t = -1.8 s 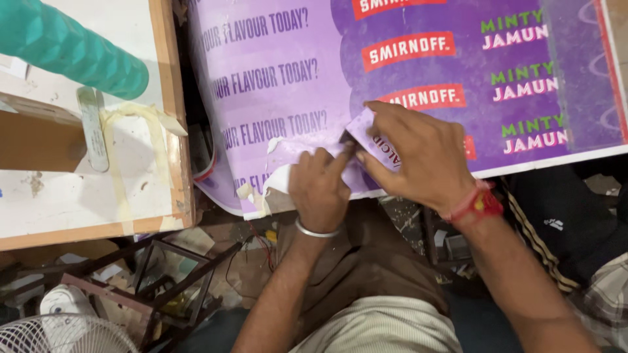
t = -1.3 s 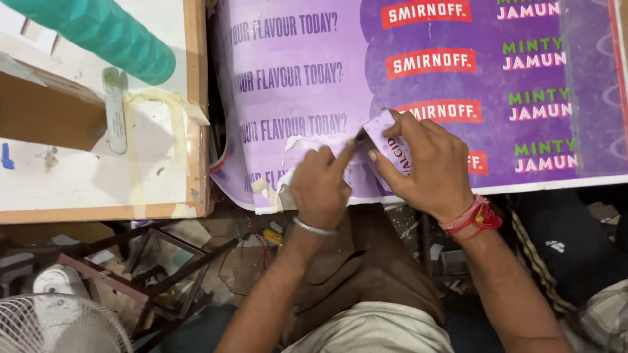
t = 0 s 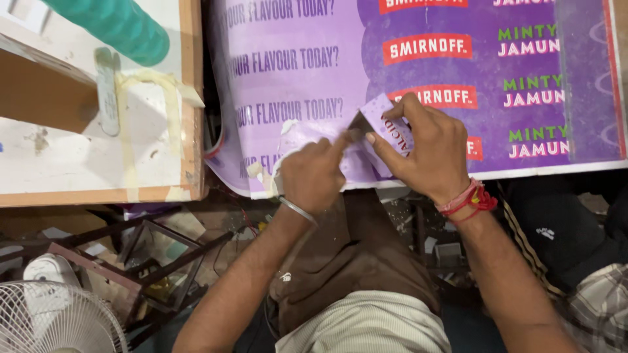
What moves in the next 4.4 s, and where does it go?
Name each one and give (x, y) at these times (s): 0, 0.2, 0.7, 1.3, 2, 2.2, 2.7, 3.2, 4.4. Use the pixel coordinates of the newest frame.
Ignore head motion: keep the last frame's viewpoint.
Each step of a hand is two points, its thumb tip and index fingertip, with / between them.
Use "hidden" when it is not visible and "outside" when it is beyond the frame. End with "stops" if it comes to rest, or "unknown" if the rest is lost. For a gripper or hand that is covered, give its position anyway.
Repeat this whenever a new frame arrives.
purple printed cardboard box tray: (385, 132) (387, 133) (389, 135) (387, 135) (408, 141) (410, 149) (408, 151) (405, 156) (402, 147)
left hand: (337, 164)/(349, 140) (352, 181)/(369, 153) (348, 160)/(358, 129) (351, 165)/(359, 128) (359, 172)/(366, 148) (359, 166)/(363, 140) (370, 163)/(376, 150) (360, 161)/(364, 148) (380, 173)/(384, 160)
right hand: (371, 137)/(394, 116) (374, 138)/(396, 108) (373, 138)/(397, 108) (372, 139)/(391, 111) (423, 164)/(454, 151) (414, 176)/(442, 166) (413, 171)/(426, 166) (411, 174)/(422, 161) (407, 170)/(417, 161)

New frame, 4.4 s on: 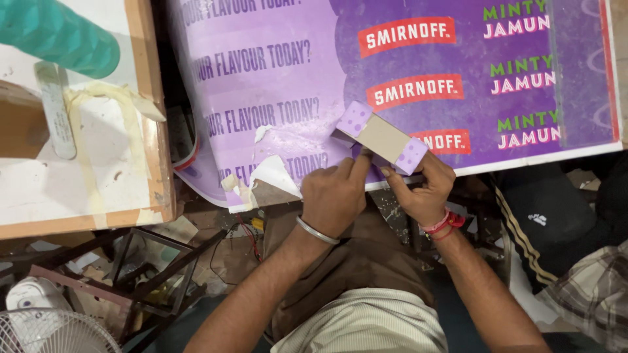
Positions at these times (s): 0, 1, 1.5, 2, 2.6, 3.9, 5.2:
purple printed cardboard box tray: (381, 140) (385, 138) (385, 137) (381, 131) (378, 137) (427, 175) (414, 159)
left hand: (357, 170)/(361, 156) (367, 180)/(373, 163) (369, 176)/(370, 157) (378, 173)/(378, 160) (380, 176)/(376, 169) (411, 210)/(423, 188) (383, 177)/(381, 170)
right hand: (386, 165)/(397, 155) (385, 166)/(399, 157) (383, 166)/(401, 157) (386, 163)/(405, 168) (348, 161)/(371, 89) (424, 181)/(443, 191) (424, 167)/(431, 175)

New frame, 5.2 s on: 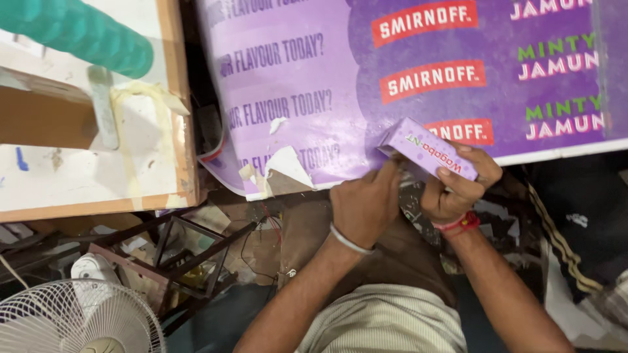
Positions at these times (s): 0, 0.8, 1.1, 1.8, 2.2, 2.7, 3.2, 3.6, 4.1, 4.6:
purple printed cardboard box tray: (429, 154) (429, 158) (420, 154) (426, 151) (422, 153) (402, 180) hidden hidden hidden hidden
small tape-wrapped rubbing tool: hidden hidden hidden hidden (393, 178) (291, 122) (291, 122) (290, 117) stops
left hand: (395, 174)/(393, 167) (412, 196)/(416, 175) (381, 175)/(379, 158) (400, 178)/(405, 158) (385, 191)/(387, 174) (292, 137)/(280, 118) (291, 134)/(279, 116) (291, 128)/(280, 110) (297, 132)/(286, 113) (297, 130)/(283, 112)
right hand: (442, 163)/(445, 171) (433, 165)/(443, 173) (424, 164)/(435, 169) (428, 160)/(441, 167) (422, 174)/(437, 165) (425, 146)/(410, 140) (401, 82)/(400, 45) (356, 137)/(358, 131) (347, 145)/(348, 141) (349, 148)/(348, 141)

